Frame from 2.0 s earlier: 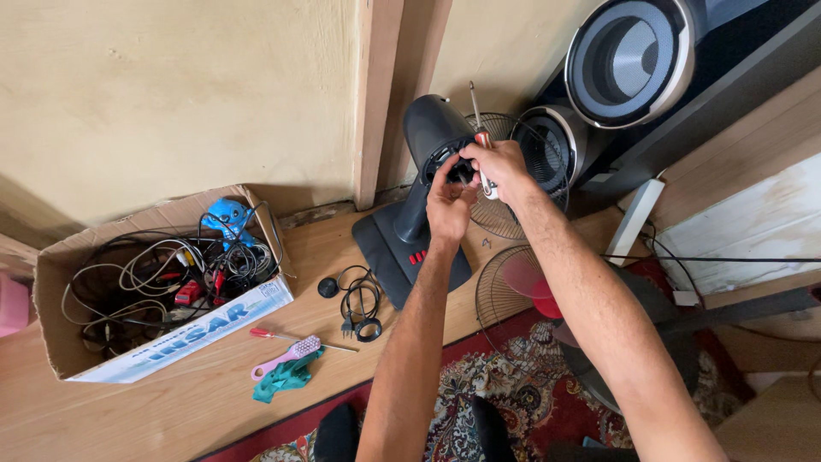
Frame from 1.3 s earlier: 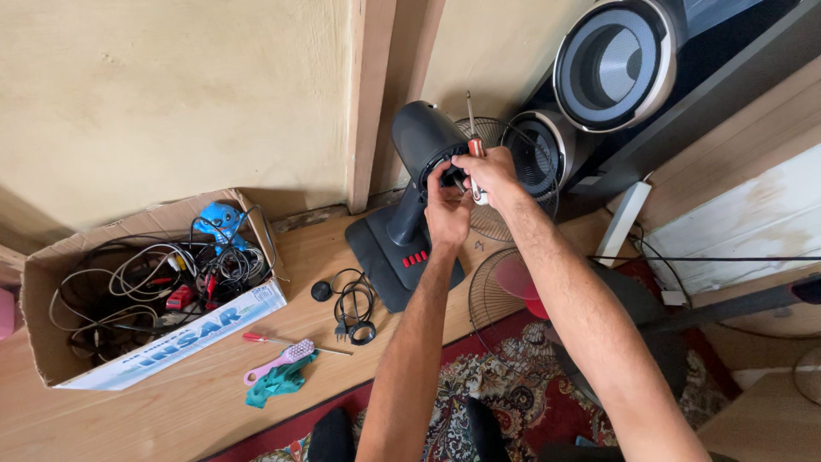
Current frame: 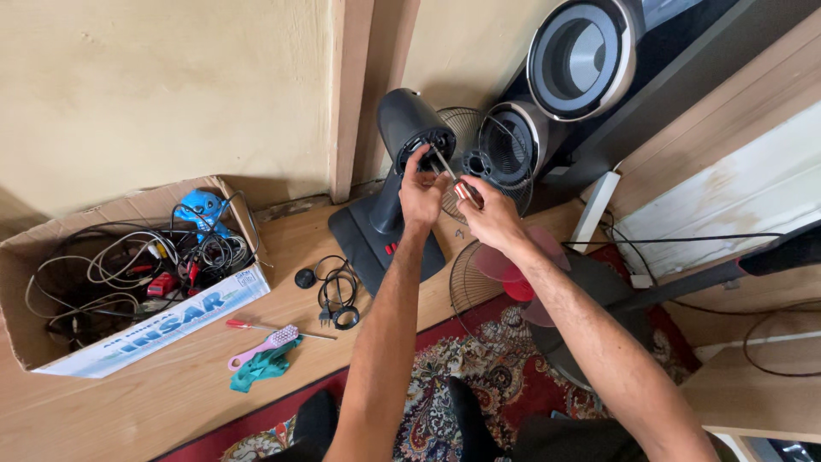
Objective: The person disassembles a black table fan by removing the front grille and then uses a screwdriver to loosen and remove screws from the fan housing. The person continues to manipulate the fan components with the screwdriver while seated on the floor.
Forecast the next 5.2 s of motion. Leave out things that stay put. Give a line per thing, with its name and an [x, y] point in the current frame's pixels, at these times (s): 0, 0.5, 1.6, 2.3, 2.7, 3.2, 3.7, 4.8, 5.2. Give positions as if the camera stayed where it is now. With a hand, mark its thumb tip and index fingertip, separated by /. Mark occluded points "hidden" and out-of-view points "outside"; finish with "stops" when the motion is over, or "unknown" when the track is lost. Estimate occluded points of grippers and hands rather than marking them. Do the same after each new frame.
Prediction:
screwdriver with red and white patterned handle: [458, 185] [456, 185] [456, 186] [453, 182] [456, 181] [458, 180] [463, 184] [462, 154] [442, 129]
left hand: [447, 176]/[427, 147] [446, 178]/[427, 148] [448, 179]/[429, 151] [448, 180]/[430, 152] [447, 179]/[428, 154] [446, 179]/[428, 154] [446, 180]/[428, 155] [438, 176]/[411, 157] [441, 176]/[412, 157]
right hand: [460, 202]/[462, 177] [457, 202]/[459, 177] [459, 202]/[468, 187] [464, 214]/[468, 186] [463, 210]/[463, 181] [469, 206]/[468, 178] [477, 206]/[478, 181] [445, 173]/[454, 176] [426, 146]/[436, 152]

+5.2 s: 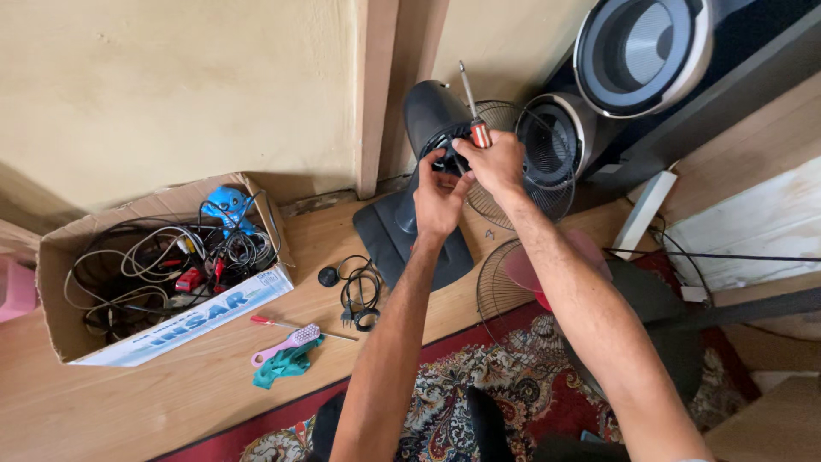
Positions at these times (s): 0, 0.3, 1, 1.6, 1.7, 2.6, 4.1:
screwdriver with red and white patterned handle: [476, 122] [479, 123] [516, 182] [488, 235] [485, 239] [487, 231] [526, 199]
left hand: [472, 175]/[441, 154] [475, 175]/[443, 153] [452, 209]/[435, 201] [455, 288]/[448, 280] [458, 291]/[450, 285] [457, 292]/[449, 285] [443, 188]/[424, 180]
right hand: [457, 141]/[468, 148] [460, 139]/[468, 146] [502, 197]/[507, 201] [488, 250]/[492, 250] [485, 253]/[489, 249] [483, 243]/[487, 241] [526, 226]/[523, 188]

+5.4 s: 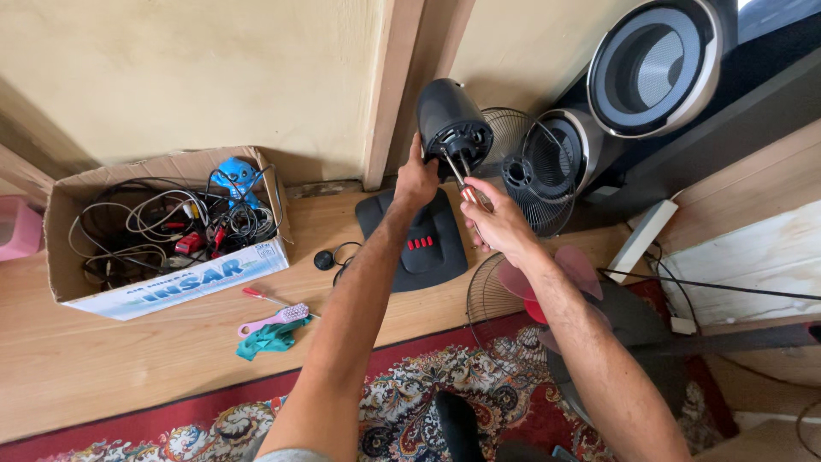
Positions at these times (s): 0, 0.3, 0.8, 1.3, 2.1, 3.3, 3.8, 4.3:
screwdriver with red and white patterned handle: [467, 193] [465, 191] [459, 193] [460, 199] [457, 192] [453, 202] [442, 204] [420, 202]
left hand: [434, 164]/[411, 137] [436, 164]/[411, 135] [434, 166]/[405, 134] [434, 163]/[407, 135] [436, 162]/[408, 136] [457, 187]/[463, 211] [460, 219]/[451, 223] [429, 217]/[414, 207]
right hand: [464, 207]/[465, 181] [464, 209]/[463, 181] [459, 210]/[460, 183] [455, 204]/[454, 184] [456, 202]/[457, 178] [456, 204]/[464, 200] [460, 183]/[459, 185] [455, 141]/[467, 109]

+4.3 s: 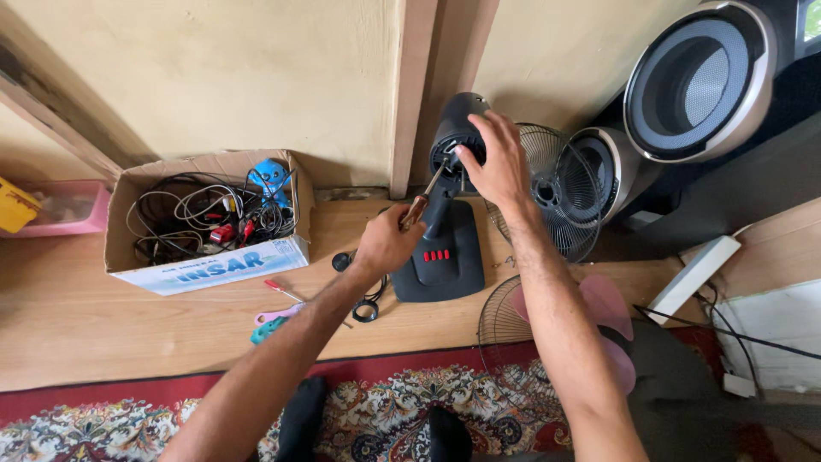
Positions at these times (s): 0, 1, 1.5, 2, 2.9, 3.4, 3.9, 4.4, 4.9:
screwdriver with red and white patterned handle: [417, 208] [416, 189] [415, 196] [409, 192] [413, 195] [417, 197] [419, 195] stops
left hand: [423, 224]/[413, 213] [415, 213]/[404, 199] [417, 200]/[403, 207] [413, 202]/[397, 196] [413, 205]/[414, 209] [417, 210]/[404, 209] [432, 208]/[404, 194] [423, 204]/[410, 200] [439, 207]/[418, 203]
right hand: [459, 150]/[473, 117] [451, 139]/[461, 116] stops

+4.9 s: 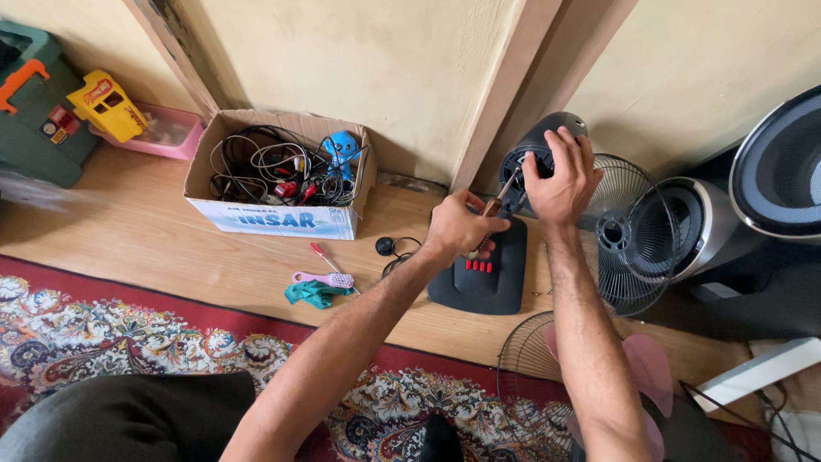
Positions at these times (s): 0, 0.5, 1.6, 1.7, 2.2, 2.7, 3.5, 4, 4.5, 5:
left hand: [504, 223]/[483, 214] [489, 202]/[480, 230] [493, 224]/[471, 217] [490, 221]/[471, 222] [487, 205]/[478, 231] [488, 217]/[475, 230] [491, 212]/[477, 229] [487, 202]/[488, 231] [496, 217]/[483, 232] [488, 207]/[483, 231]

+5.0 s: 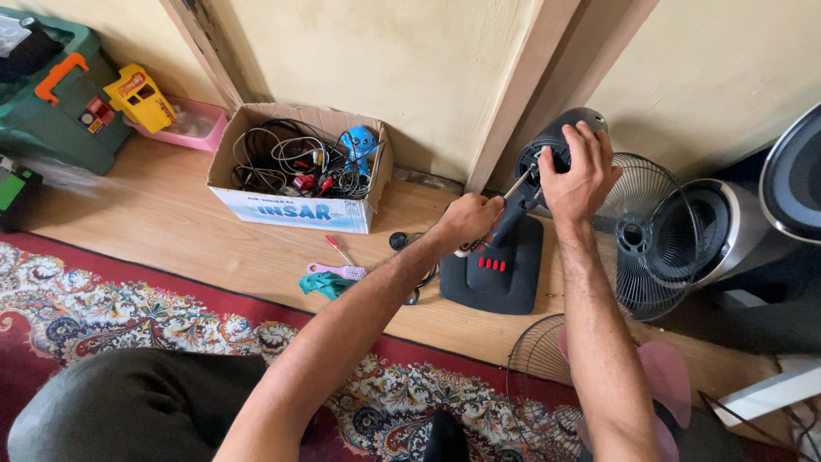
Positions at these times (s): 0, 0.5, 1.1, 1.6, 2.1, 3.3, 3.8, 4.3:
left hand: [504, 199]/[497, 224] [507, 207]/[490, 225] [516, 218]/[493, 209] [507, 202]/[502, 222] [512, 209]/[495, 205] [508, 201]/[506, 216] [527, 220]/[510, 212] [511, 206]/[511, 213]

